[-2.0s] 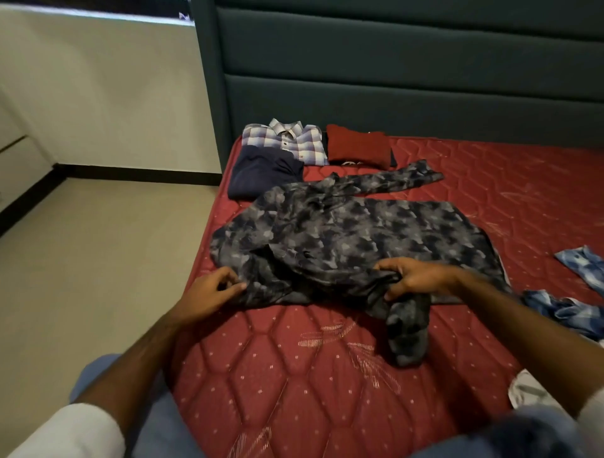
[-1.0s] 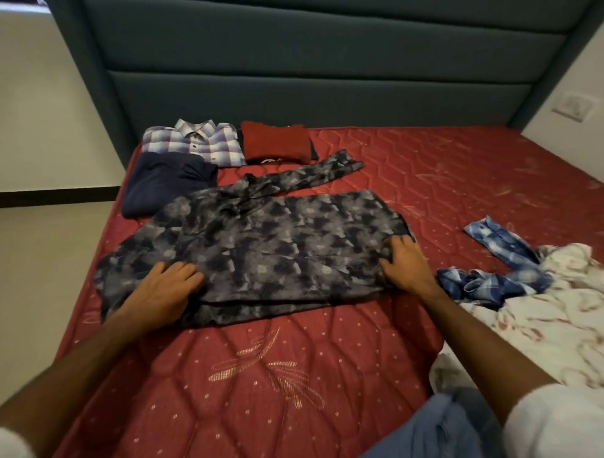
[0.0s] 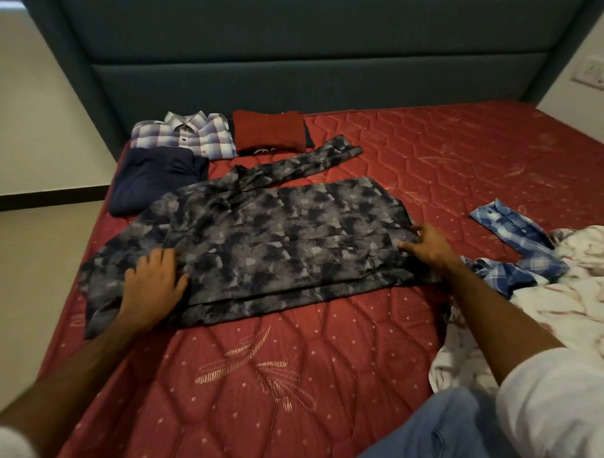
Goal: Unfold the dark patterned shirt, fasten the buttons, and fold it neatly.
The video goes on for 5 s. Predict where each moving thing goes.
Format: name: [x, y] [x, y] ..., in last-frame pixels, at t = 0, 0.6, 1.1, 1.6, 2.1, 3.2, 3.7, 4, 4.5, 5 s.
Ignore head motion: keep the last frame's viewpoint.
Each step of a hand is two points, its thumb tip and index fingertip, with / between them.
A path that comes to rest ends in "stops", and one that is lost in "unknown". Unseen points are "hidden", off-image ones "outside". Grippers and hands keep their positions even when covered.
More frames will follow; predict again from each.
dark gray patterned shirt: [260, 246] [252, 247] [253, 250] [255, 248] [267, 247] [254, 319] [250, 317] [272, 304] [287, 301] [276, 313]
blue plaid shirt: [519, 257] [519, 257] [519, 257] [519, 257] [519, 257] [519, 257] [505, 267] [523, 277] [536, 290] [536, 290]
white shirt with red pattern: [562, 307] [562, 307] [562, 307] [562, 307] [562, 307] [562, 307] outside outside outside outside
left hand: [183, 276]/[170, 265] [207, 315]/[209, 296] [191, 337]/[196, 307] [203, 323]/[203, 305] [204, 323]/[211, 288] [147, 404]/[190, 372] [267, 358]/[274, 338] [379, 359]/[376, 323] [412, 360]/[411, 320] [419, 374]/[419, 333]
right hand: [398, 244]/[411, 232] [410, 267]/[407, 245] [423, 281]/[431, 251] [443, 273]/[440, 259] [400, 298]/[374, 258] [414, 361]/[362, 361] [469, 341]/[468, 307] [546, 361]/[537, 338] [442, 329]/[449, 343] [446, 353]/[465, 331]

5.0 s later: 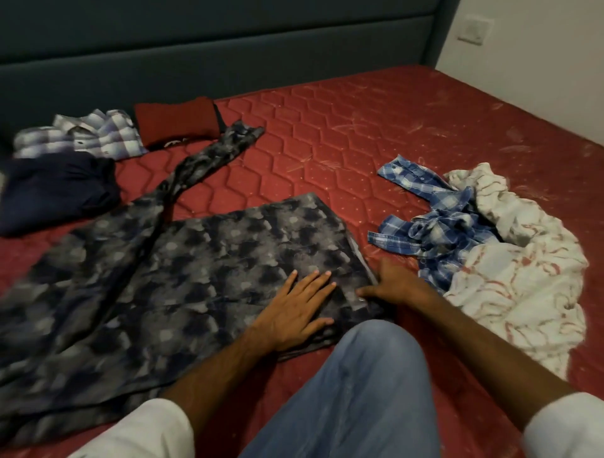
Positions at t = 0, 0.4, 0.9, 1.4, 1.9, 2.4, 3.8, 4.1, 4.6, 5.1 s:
dark gray patterned shirt: [193, 297] [198, 299] [174, 300] [161, 308] [177, 299] [204, 302] [176, 318] [175, 324] [181, 323] [172, 317]
left hand: [330, 318]/[329, 283] [142, 280]/[136, 266] [27, 280]/[10, 292] [11, 285]/outside [141, 256]/[145, 228] [133, 228]/[150, 209] [102, 311]/[88, 300] [109, 320]/[95, 320] [33, 291]/[34, 265] [45, 267]/[60, 256]
right hand: [355, 296]/[373, 273] [248, 276]/[247, 253] [102, 229]/[100, 213] [80, 214]/[74, 202] [203, 227]/[216, 218] [284, 213]/[289, 205] [337, 247]/[321, 239] [341, 263]/[322, 252] [196, 260]/[187, 247] [141, 256]/[118, 249]

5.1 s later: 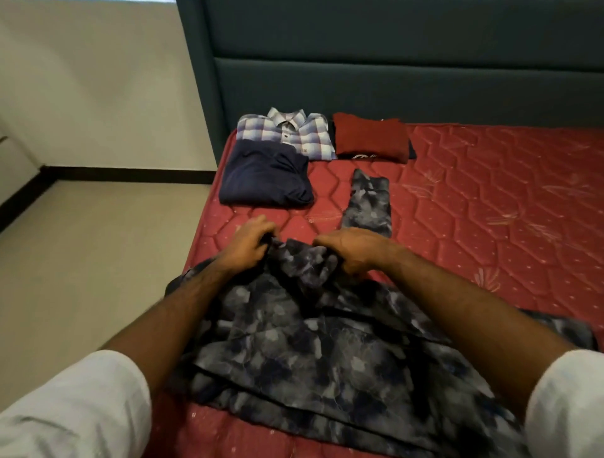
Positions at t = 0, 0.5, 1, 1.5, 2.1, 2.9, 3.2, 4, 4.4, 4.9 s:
dark gray patterned shirt: [354, 345] [357, 354] [356, 355] [363, 349] [349, 339] [363, 343] [358, 342] [367, 346] [356, 343] [351, 342]
left hand: [259, 245]/[273, 239] [260, 251]/[271, 239] [277, 249]/[281, 244] [277, 251]/[271, 251] [283, 253]/[280, 240] [300, 294]/[310, 282] [304, 298]/[313, 281] [310, 252]/[329, 245] [318, 276]/[335, 271] [294, 271]/[318, 255]
right hand: [342, 268]/[322, 252] [335, 302]/[315, 280] [386, 251]/[400, 247] [500, 212]/[503, 211] [548, 261]/[513, 257] [571, 302]/[566, 304] [558, 301]/[564, 279] [521, 338]/[508, 328] [512, 360]/[509, 341] [543, 354]/[533, 345]

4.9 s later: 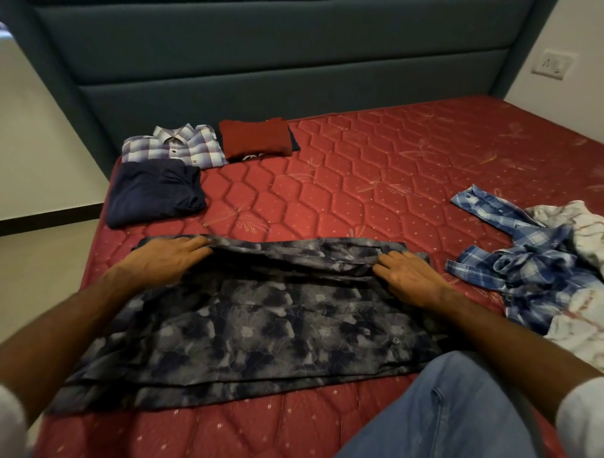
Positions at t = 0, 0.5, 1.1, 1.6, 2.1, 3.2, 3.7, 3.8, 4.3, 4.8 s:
dark gray patterned shirt: [245, 316] [258, 319] [255, 324] [267, 325] [252, 319] [251, 324] [249, 319] [245, 322] [242, 323] [249, 319]
left hand: [185, 271]/[204, 251] [199, 287]/[192, 280] [186, 313]/[198, 301] [178, 286]/[160, 264] [191, 306]/[160, 251] [236, 299]/[236, 271] [282, 307]/[285, 287] [286, 299]/[289, 290] [294, 308]/[289, 304] [282, 283]/[272, 258]
right hand: [390, 280]/[385, 276] [403, 273]/[394, 266] [415, 317]/[382, 293] [258, 259]/[246, 256] [188, 260]/[192, 258] [372, 272]/[386, 262] [409, 270]/[422, 269] [410, 267]/[417, 269] [418, 290]/[422, 287] [411, 261]/[420, 260]

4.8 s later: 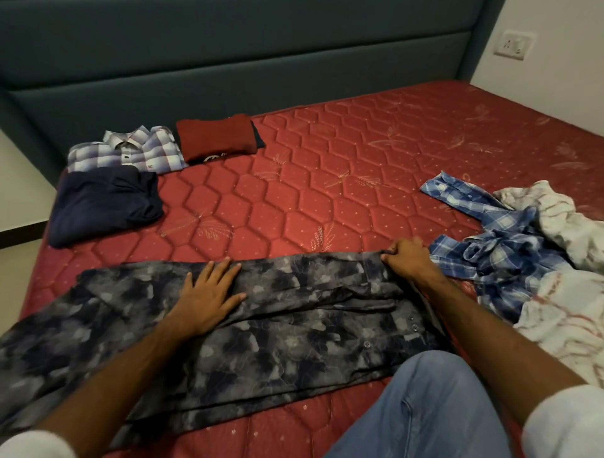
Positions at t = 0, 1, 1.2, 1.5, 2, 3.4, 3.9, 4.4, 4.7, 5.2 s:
dark gray patterned shirt: [212, 335] [215, 341] [218, 339] [230, 339] [244, 336] [228, 330] [162, 350] [134, 357] [159, 348] [157, 353]
left hand: [245, 293]/[236, 265] [261, 321]/[265, 307] [222, 341]/[234, 317] [164, 335]/[171, 315] [153, 302]/[152, 296] [382, 296]/[375, 266] [241, 297]/[275, 287] [172, 297]/[206, 297] [207, 335]/[197, 307] [180, 328]/[167, 292]
right hand: [380, 257]/[390, 255] [389, 271]/[388, 267] [390, 274]/[386, 268] [393, 264]/[389, 260] [367, 269]/[374, 262] [381, 289]/[374, 270] [242, 292]/[251, 261] [165, 305]/[178, 282] [286, 288]/[304, 281] [264, 305]/[272, 306]

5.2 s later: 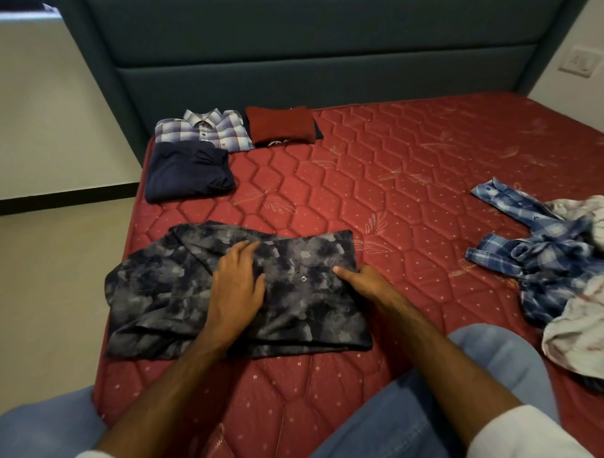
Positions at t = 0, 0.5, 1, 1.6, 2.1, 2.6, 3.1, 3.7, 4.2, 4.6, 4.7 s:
dark gray patterned shirt: [241, 293] [266, 283] [286, 287] [281, 289] [283, 282] [290, 206] [269, 303] [279, 307] [237, 176] [199, 103] [200, 115]
left hand: [263, 274]/[256, 244] [322, 279]/[312, 254] [298, 256]/[310, 259] [241, 300]/[232, 261] [260, 291]/[256, 267] [216, 199]/[263, 205] [223, 291]/[228, 292] [232, 273]/[245, 283] [195, 149]/[200, 157] [173, 91]/[172, 96] [180, 115]/[174, 114]
right hand: [329, 269]/[332, 273] [343, 240]/[342, 232] [295, 230]/[300, 226] [317, 250]/[331, 241] [299, 264]/[299, 260] [282, 197]/[259, 164] [280, 362]/[259, 328] [313, 285]/[315, 289] [268, 142]/[266, 149] [226, 78]/[227, 89] [229, 108]/[232, 117]

